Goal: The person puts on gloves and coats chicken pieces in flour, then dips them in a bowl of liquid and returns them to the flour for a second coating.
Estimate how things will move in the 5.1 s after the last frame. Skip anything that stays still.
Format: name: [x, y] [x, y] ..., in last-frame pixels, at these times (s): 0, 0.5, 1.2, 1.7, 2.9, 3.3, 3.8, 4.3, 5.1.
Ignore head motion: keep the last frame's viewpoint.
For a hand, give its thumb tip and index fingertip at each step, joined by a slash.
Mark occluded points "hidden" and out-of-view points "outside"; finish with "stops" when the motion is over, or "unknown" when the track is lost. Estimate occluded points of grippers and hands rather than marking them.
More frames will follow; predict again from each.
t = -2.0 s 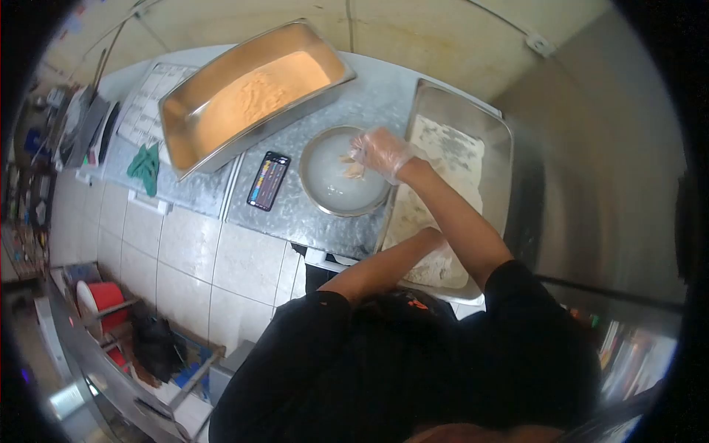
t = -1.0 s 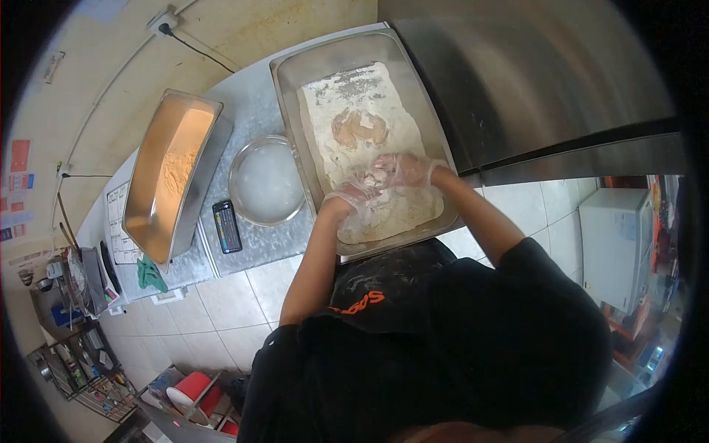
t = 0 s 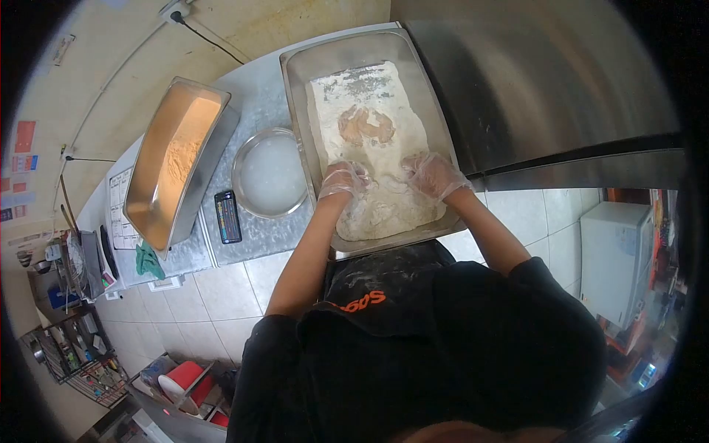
floured chicken strip: [363, 177] [372, 170] [241, 174] [260, 188] hidden hidden hidden hidden hidden
floured chicken strip: [405, 172] [403, 164] [254, 165] [269, 183] hidden hidden hidden hidden hidden
floured chicken strip: hidden hidden hidden hidden hidden hidden [369, 176] [359, 181] [240, 178]
floured chicken strip: hidden hidden hidden hidden hidden [401, 173] [405, 173] [417, 182] [250, 167]
left hand: [365, 179]/[361, 177] [381, 173]/[373, 174] [241, 175]/[241, 174] [258, 188]/[258, 190] [369, 201]/[360, 197] [373, 179]/[367, 174] [365, 190]/[364, 190] [354, 186]/[352, 189] [240, 179]/[241, 176]
right hand: [406, 174]/[409, 169] [399, 164]/[405, 162] [255, 161]/[263, 157] [272, 180]/[277, 178] [394, 187]/[400, 178] [400, 181]/[403, 177] [403, 180]/[408, 175] [413, 186]/[426, 186] [251, 162]/[258, 158]

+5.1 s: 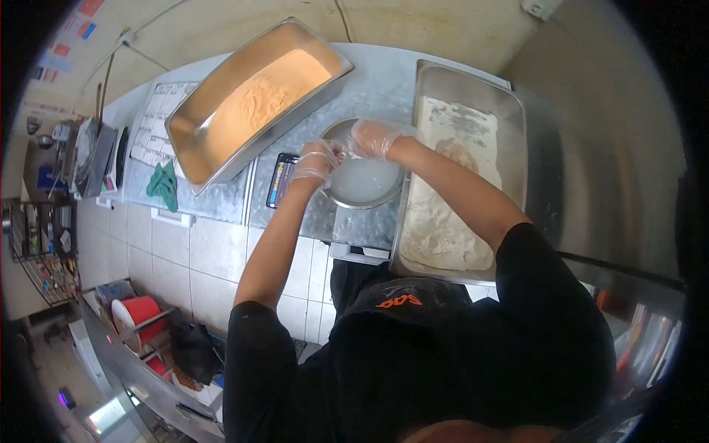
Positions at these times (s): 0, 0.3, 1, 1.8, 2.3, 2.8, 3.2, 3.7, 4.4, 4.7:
floured chicken strip: [338, 153] [343, 171] [385, 154] hidden hidden hidden hidden hidden hidden hidden
floured chicken strip: [352, 148] [351, 171] [405, 157] hidden hidden hidden hidden hidden hidden hidden
floured chicken strip: hidden hidden hidden hidden hidden hidden [447, 208] [449, 205] [461, 208] [455, 185]
floured chicken strip: hidden hidden hidden hidden hidden hidden [476, 210] [469, 218] [480, 218] [475, 185]
left hand: [340, 154]/[339, 152] [342, 170]/[339, 169] [388, 153]/[381, 152] [455, 237]/[447, 225] [436, 220]/[429, 215] [453, 224]/[446, 220] [449, 210]/[443, 207] [449, 208]/[443, 204] [462, 211]/[454, 206] [451, 179]/[444, 171]
right hand: [357, 144]/[364, 144] [357, 169]/[363, 170] [410, 149]/[412, 147] [471, 246]/[470, 234] [460, 250]/[460, 232] [475, 249]/[471, 232] [476, 226]/[473, 207] [470, 233]/[473, 221] [481, 225]/[485, 221] [489, 194]/[485, 178]

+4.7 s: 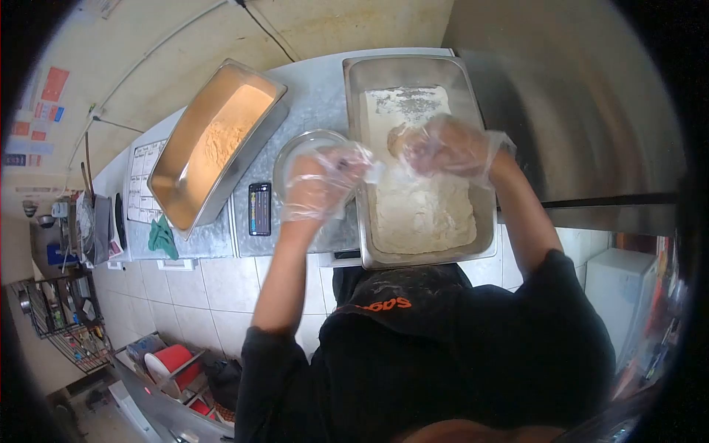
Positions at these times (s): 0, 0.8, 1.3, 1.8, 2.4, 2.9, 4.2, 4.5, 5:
floured chicken strip: [372, 171] [299, 185] [302, 163] hidden hidden hidden hidden hidden hidden
floured chicken strip: [403, 163] [306, 180] [319, 155] hidden hidden hidden hidden hidden hidden
floured chicken strip: hidden hidden hidden hidden hidden [411, 193] [370, 172] [299, 175] [300, 182]
floured chicken strip: hidden hidden hidden hidden hidden [443, 206] [398, 154] [313, 167] [308, 180]
left hand: [364, 167]/[359, 161] [297, 186]/[294, 187] [298, 164]/[295, 162] [421, 215]/[414, 203] [408, 215]/[404, 193] [409, 200]/[406, 186] [361, 169]/[360, 163] [289, 169]/[288, 166] [294, 177]/[294, 175]
right hand: [419, 167]/[414, 153] [310, 176]/[318, 175] [320, 155]/[321, 148] [453, 209]/[456, 202] [448, 207]/[443, 195] [447, 206]/[448, 201] [409, 159]/[410, 151] [312, 154]/[311, 151] [310, 179]/[314, 178]

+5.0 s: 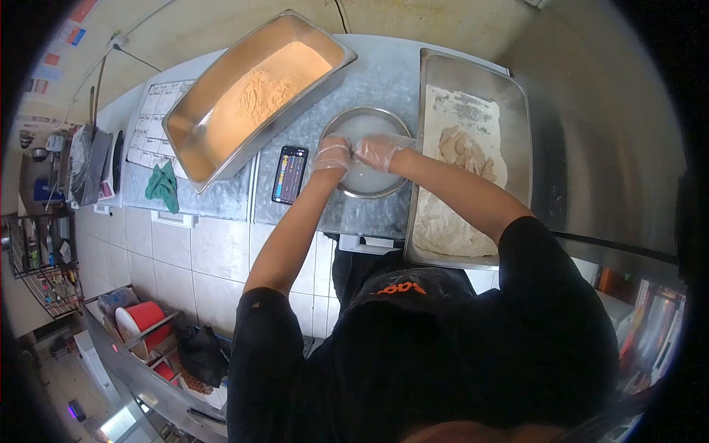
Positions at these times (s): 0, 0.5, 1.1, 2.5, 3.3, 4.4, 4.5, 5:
floured chicken strip: [350, 156] [363, 143] hidden hidden hidden hidden hidden hidden
floured chicken strip: [359, 156] [375, 139] hidden hidden hidden hidden hidden hidden
floured chicken strip: hidden hidden hidden [457, 217] [447, 217] [484, 183] [458, 166] [350, 154]
floured chicken strip: hidden hidden hidden hidden [489, 227] [495, 187] [474, 170] [365, 140]
left hand: [346, 150]/[345, 148] [355, 137]/[351, 134] [468, 229]/[472, 202] [462, 227]/[451, 214] [446, 229]/[444, 223] [476, 185]/[471, 176] [445, 161]/[440, 152] [348, 153]/[346, 152]
right hand: [362, 156]/[366, 156] [380, 129]/[378, 127] [492, 225]/[491, 204] [480, 234]/[482, 217] [492, 232]/[491, 229] [510, 195]/[514, 192] [488, 169]/[488, 162] [370, 142]/[373, 144]

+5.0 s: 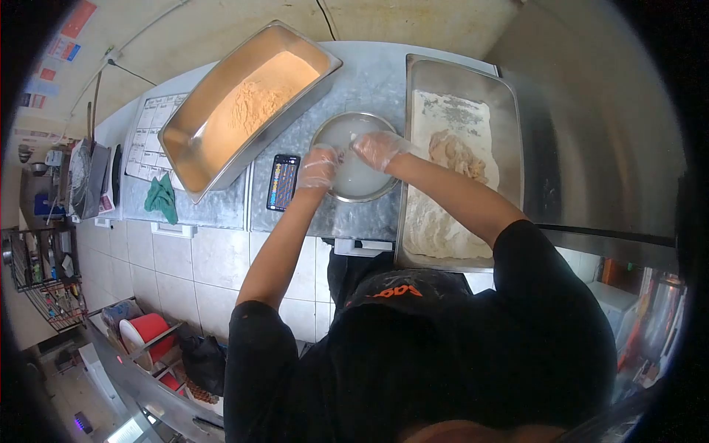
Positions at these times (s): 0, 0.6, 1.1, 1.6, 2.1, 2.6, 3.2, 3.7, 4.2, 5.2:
floured chicken strip: [339, 159] [336, 162] [458, 156] hidden hidden hidden hidden hidden hidden hidden
floured chicken strip: [353, 145] [351, 149] [469, 152] hidden hidden hidden hidden hidden hidden hidden
floured chicken strip: hidden hidden hidden hidden [476, 221] [472, 223] [402, 153] [345, 159] [340, 157] [457, 189]
left hand: [337, 158]/[335, 157] [333, 151]/[332, 150] [452, 151]/[450, 141] [454, 231]/[454, 222] [453, 221]/[454, 211] [458, 229]/[457, 213] [445, 228]/[444, 218] [449, 235]/[449, 222] [450, 236]/[448, 224] [429, 205]/[424, 199]
right hand: [358, 146]/[362, 148] [356, 145]/[357, 142] [478, 146]/[474, 135] [482, 246]/[483, 237] [483, 223]/[480, 209] [485, 223]/[484, 220] [431, 137]/[433, 134] [354, 166]/[358, 166] [340, 143]/[346, 144] [481, 202]/[483, 197]

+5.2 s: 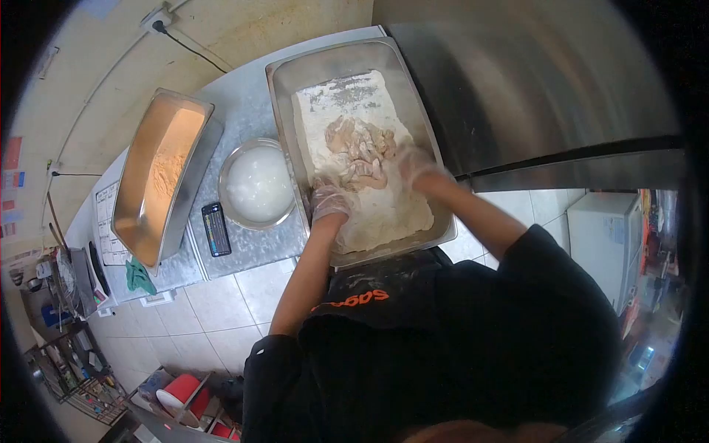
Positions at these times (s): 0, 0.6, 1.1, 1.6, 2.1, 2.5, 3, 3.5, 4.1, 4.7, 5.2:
raw chicken pieces: [359, 150] [359, 150] [361, 160] [364, 171] [366, 181] [366, 159] [373, 187] [364, 153] [363, 157] [361, 156] [371, 196]
left hand: [340, 201]/[337, 197] [347, 184]/[347, 192] [344, 154]/[338, 151] [329, 117]/[325, 113] [349, 192]/[343, 197] [354, 225]/[348, 226] [357, 215]/[347, 193] [349, 194]/[345, 179] [358, 227]/[353, 209] [368, 172]/[350, 143] [353, 222]/[355, 200]
right hand: [403, 173]/[405, 166] [390, 180]/[384, 185] [383, 144]/[383, 135] [342, 171]/[337, 164] [383, 188]/[386, 182] [394, 208]/[396, 207] [396, 194]/[397, 180] [393, 170]/[395, 166] [394, 219]/[400, 208] [364, 168]/[347, 139] [384, 208]/[383, 185]

